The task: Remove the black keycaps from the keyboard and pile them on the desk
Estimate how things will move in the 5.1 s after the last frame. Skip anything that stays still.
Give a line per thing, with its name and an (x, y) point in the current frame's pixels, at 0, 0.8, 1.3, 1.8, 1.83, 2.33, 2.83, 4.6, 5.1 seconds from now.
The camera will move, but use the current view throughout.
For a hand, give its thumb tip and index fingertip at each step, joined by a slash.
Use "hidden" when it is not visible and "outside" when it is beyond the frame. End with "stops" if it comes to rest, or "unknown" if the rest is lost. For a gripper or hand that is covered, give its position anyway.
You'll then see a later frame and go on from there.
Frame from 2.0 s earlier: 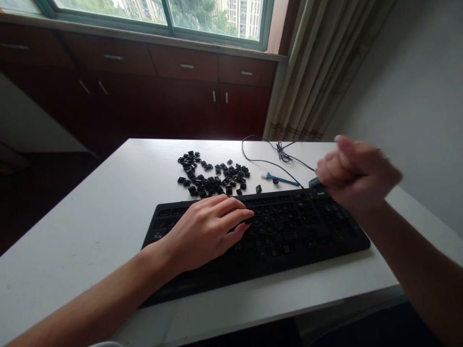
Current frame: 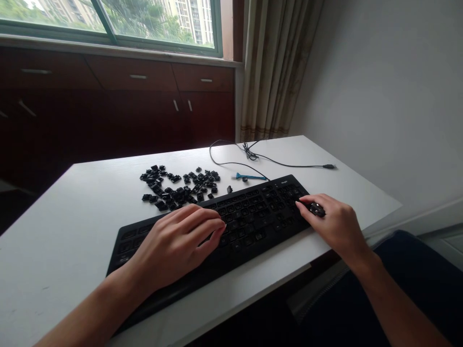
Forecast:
black-handled screwdriver tool: (315, 209) (324, 216) (320, 215) (326, 212) (326, 211) (309, 202) (311, 174) (197, 169) (197, 173)
left hand: (217, 232)/(224, 229) (219, 233)/(225, 230) (218, 233)/(225, 229) (219, 232)/(224, 229) (219, 232)/(224, 229) (218, 233)/(223, 230) (220, 233)/(224, 231) (189, 182)/(192, 180) (190, 183)/(189, 177)

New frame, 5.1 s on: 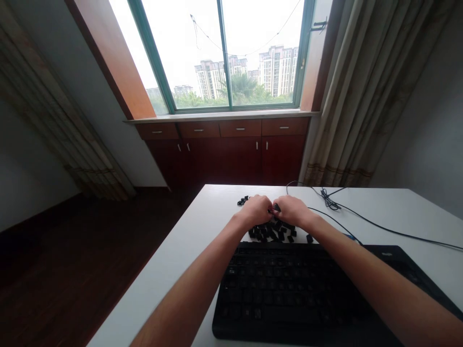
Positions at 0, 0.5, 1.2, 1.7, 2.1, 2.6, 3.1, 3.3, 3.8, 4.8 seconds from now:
black-handled screwdriver tool: (277, 207) (288, 205) (310, 202) (327, 234) (327, 238) (326, 240) (327, 239) (328, 236) (328, 224) (337, 236)
black keycap: hidden hidden (293, 207) (303, 216) (299, 220) (299, 221) (300, 219) (302, 216) (302, 223) (312, 235)
black keycap: hidden hidden hidden (283, 221) (289, 225) (290, 226) (284, 223) (279, 218) (271, 223) hidden

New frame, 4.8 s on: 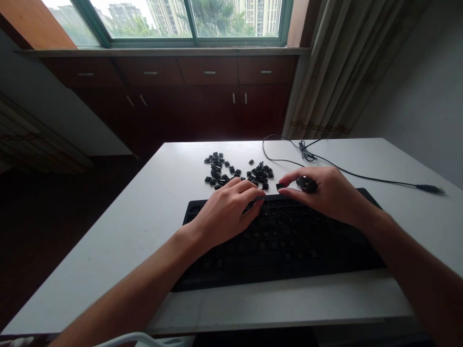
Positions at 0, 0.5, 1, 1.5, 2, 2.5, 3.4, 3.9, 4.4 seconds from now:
black-handled screwdriver tool: (306, 184) (305, 184) (296, 202) (298, 201) (297, 204) (336, 176) (302, 180) (283, 205) (299, 191)
black keycap: (280, 186) (281, 187) (273, 209) (275, 208) (275, 211) hidden hidden hidden hidden
black keycap: hidden hidden hidden hidden hidden hidden (241, 183) (257, 191) (263, 184)
left hand: (263, 205)/(273, 198) (266, 207)/(266, 206) (268, 208)/(263, 212) (267, 209)/(262, 211) (267, 209)/(264, 211) (254, 188)/(259, 189) (242, 191)/(252, 170) (260, 198)/(272, 180) (266, 198)/(274, 178)
right hand: (283, 193)/(281, 184) (284, 194)/(283, 187) (278, 217)/(275, 208) (279, 214)/(274, 208) (280, 218)/(275, 210) (291, 175)/(317, 197) (269, 177)/(285, 195) (267, 203)/(259, 191) (271, 195)/(265, 185)

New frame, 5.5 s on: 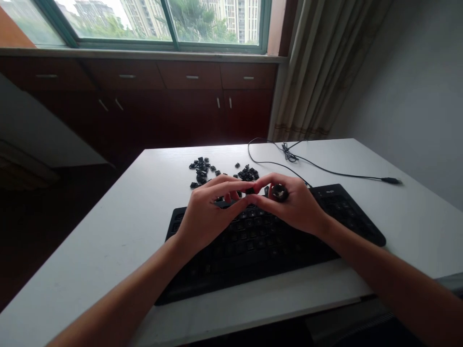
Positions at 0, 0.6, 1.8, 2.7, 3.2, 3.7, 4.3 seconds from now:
black-handled screwdriver tool: (279, 193) (282, 193) (255, 272) (251, 297) (251, 297) (248, 297) (247, 308)
black keycap: (250, 192) (248, 191) (216, 283) (208, 298) (208, 299) (212, 296) (210, 304)
left hand: (252, 200)/(255, 185) (252, 200)/(251, 186) (212, 291)/(207, 274) (218, 320)/(206, 288) (219, 322)/(205, 290) (218, 317)/(213, 288) (209, 316)/(218, 295)
right hand: (251, 203)/(254, 190) (256, 198)/(246, 197) (235, 275)/(230, 260) (229, 292)/(220, 279) (228, 294)/(220, 279) (227, 294)/(220, 283) (228, 301)/(220, 293)

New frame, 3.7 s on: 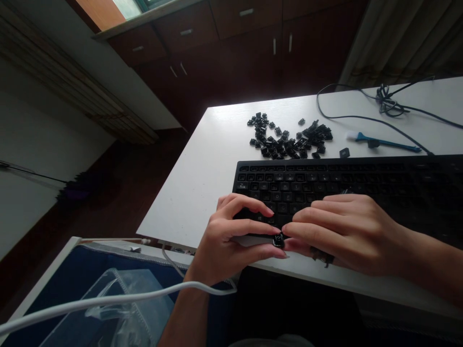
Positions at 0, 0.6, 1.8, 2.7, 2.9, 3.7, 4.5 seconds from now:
black-handled screwdriver tool: (323, 255) (322, 265) (321, 277) (321, 262) (322, 266) (323, 273) (322, 272)
black keycap: (279, 240) (279, 246) (280, 259) (279, 244) (278, 246) (278, 251) (278, 251)
left hand: (284, 258)/(279, 234) (278, 254)/(286, 242) (287, 280)/(283, 252) (277, 256)/(276, 239) (276, 258)/(277, 240) (277, 264)/(276, 246) (278, 265)/(276, 248)
right hand: (295, 244)/(288, 232) (298, 250)/(289, 241) (304, 261)/(290, 251) (295, 248)/(292, 236) (294, 248)/(290, 236) (298, 252)/(302, 252) (299, 253)/(300, 252)

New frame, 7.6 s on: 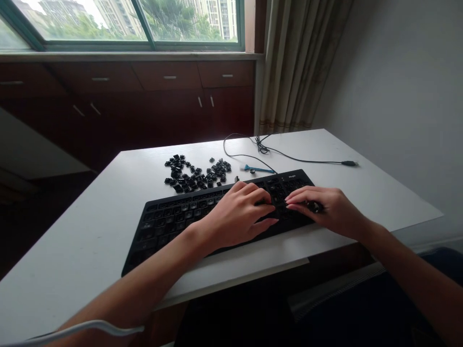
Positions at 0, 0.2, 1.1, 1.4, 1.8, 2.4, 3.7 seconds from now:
black-handled screwdriver tool: (315, 206) (307, 210) (340, 186) (289, 191) (318, 181) (269, 150) (203, 165)
left hand: (277, 221)/(277, 212) (276, 227)/(276, 214) (275, 224)/(274, 217) (277, 226)/(265, 220) (277, 227)/(262, 223) (186, 172)/(186, 172) (169, 173)/(172, 176)
right hand: (294, 211)/(289, 206) (290, 212)/(284, 209) (301, 185)/(319, 200) (299, 157)/(322, 195) (284, 169)/(305, 200) (246, 152)/(254, 157) (196, 176)/(199, 173)

